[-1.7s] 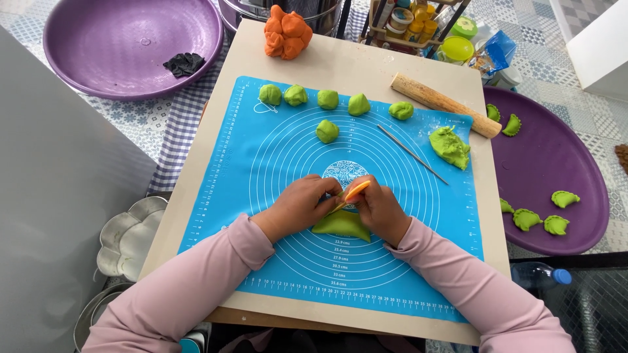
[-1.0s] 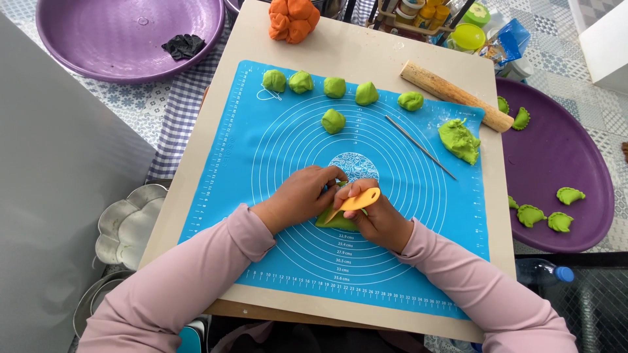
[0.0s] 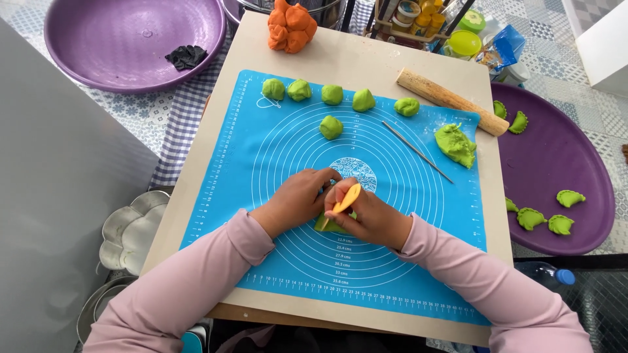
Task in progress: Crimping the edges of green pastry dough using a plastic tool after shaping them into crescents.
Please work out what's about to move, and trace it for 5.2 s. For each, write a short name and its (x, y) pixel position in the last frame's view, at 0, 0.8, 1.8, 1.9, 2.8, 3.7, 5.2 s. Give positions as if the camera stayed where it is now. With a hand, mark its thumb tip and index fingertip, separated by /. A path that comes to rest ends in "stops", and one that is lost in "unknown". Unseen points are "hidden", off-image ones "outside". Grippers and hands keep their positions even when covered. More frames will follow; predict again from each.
yellow plastic scraper: (344, 202) (389, 148) (389, 174) stops
green dough crescent: (331, 225) (331, 225) (331, 225) (331, 225) (331, 225) (362, 192) (374, 241)
green dough strip: hidden (373, 201) (356, 175) (356, 178) hidden hidden hidden
green dough strip: (320, 224) (322, 213) (357, 196) (357, 200) hidden hidden hidden
left hand: (333, 191)/(341, 184) (326, 181)/(335, 168) (345, 200)/(348, 162) (351, 208)/(347, 157) (332, 177)/(331, 143) (322, 170)/(329, 148) (377, 244)/(385, 226)
right hand: (327, 212)/(336, 201) (373, 159)/(385, 127) (360, 192)/(353, 187) (360, 195)/(353, 190) (426, 144)/(423, 140) (363, 195)/(356, 183) (368, 213)/(357, 222)

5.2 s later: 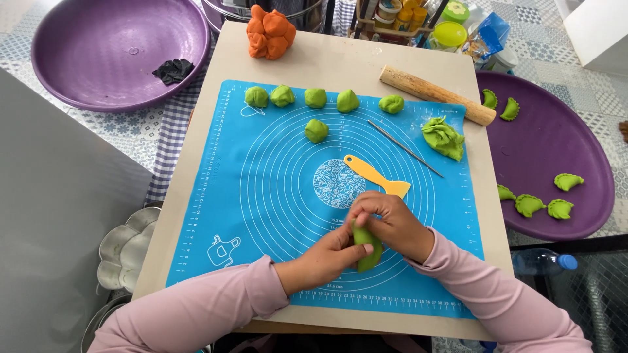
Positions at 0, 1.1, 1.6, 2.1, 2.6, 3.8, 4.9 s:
green dough crescent: (366, 245) (350, 220) (358, 237) (340, 242) (324, 236) stops
thin metal rod: (405, 149) (405, 149) (405, 149) (399, 144) (370, 154) (310, 224) (303, 220)
left hand: (370, 248)/(378, 228) (364, 231)/(364, 225) (358, 222)/(362, 220) (335, 220)/(343, 203) (269, 237)/(262, 205) (311, 272)/(290, 235) (316, 272)/(283, 235)
right hand: (355, 218)/(347, 227) (353, 213)/(354, 212) (379, 185)/(369, 164) (416, 152)/(424, 153) (394, 159)/(394, 158) (327, 207)/(327, 209) (314, 192)/(321, 198)

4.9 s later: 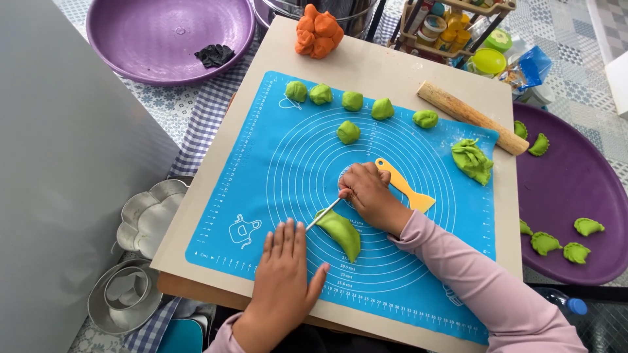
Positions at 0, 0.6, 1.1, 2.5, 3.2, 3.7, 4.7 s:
thin metal rod: (325, 212) (315, 209) (336, 215) (350, 220) (354, 221) (357, 230) (369, 225)
left hand: (328, 265)/(302, 224) (328, 260)/(286, 211) (326, 246)/(319, 198) (329, 251)/(341, 196) (338, 265)/(341, 193) (337, 256)/(361, 195) (358, 234)/(369, 190)
right hand: (338, 188)/(342, 195) (330, 200)/(334, 192) (357, 218)/(359, 226) (366, 248)/(367, 250) (372, 242)/(380, 244) (370, 264)/(371, 267) (382, 253)/(385, 255)

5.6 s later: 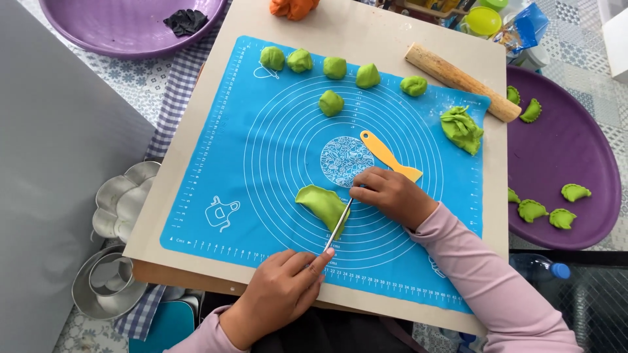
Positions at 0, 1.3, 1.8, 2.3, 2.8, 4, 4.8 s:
left hand: (321, 275)/(334, 250) (314, 277)/(329, 252) (299, 259)/(316, 238) (335, 300)/(319, 244) (332, 288)/(314, 235) (340, 287)/(350, 254) (359, 311)/(360, 255)
right hand: (355, 194)/(351, 192) (373, 213)/(363, 207) (370, 217)/(364, 211) (373, 221)/(370, 218) (365, 217)/(365, 213) (349, 198)/(346, 199) (361, 202)/(352, 197)

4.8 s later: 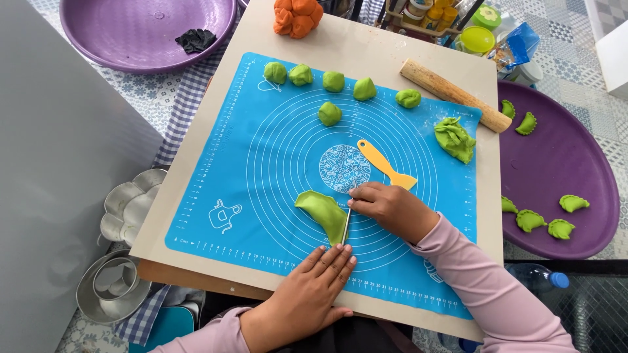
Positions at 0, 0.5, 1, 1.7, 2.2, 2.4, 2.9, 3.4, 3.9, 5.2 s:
thin metal rod: (346, 225) (350, 226) (347, 219) (350, 223) (361, 190) (345, 196) (328, 194) (329, 198) (328, 200) (331, 195)
left hand: (356, 314)/(357, 259) (359, 318)/(366, 265) (356, 311)/(364, 263) (365, 318)/(375, 268) (321, 208)/(334, 194) (322, 174)/(322, 174) (308, 174)/(307, 173) (309, 179)/(309, 175) (309, 182)/(307, 178) (317, 175)/(312, 172)
right hand: (359, 208)/(349, 203) (364, 209)/(355, 206) (356, 195)/(349, 191) (361, 200)/(351, 194) (390, 195)/(386, 190) (380, 229)/(375, 228) (361, 219)/(353, 213) (362, 225)/(356, 219) (359, 224)/(356, 222) (359, 214)/(358, 214)

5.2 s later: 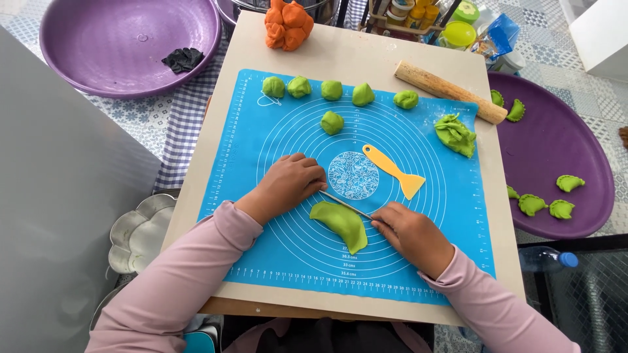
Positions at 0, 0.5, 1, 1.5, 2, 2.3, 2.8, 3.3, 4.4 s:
green dough crescent: (341, 224) (352, 233) (339, 221) (334, 215) (362, 197) (382, 165) (358, 189) (364, 199) (355, 184)
thin metal rod: (346, 205) (385, 168) (383, 180) (383, 180) (383, 180) (383, 180) (383, 180) (380, 165) (383, 193)
left hand: (327, 185)/(322, 182) (346, 244)/(356, 218) (345, 225)/(339, 206) (333, 198)/(336, 183) (323, 182)/(333, 168) (325, 168)/(335, 161) (361, 187)/(363, 182) (369, 198)/(370, 192) (361, 184)/(361, 177)
right hand: (374, 220)/(372, 220) (398, 191)/(397, 182) (335, 237)/(338, 212) (333, 225)/(335, 207) (356, 187)/(349, 191) (376, 164)/(375, 152) (366, 211)/(365, 178) (396, 184)/(395, 176) (380, 196)/(381, 196)

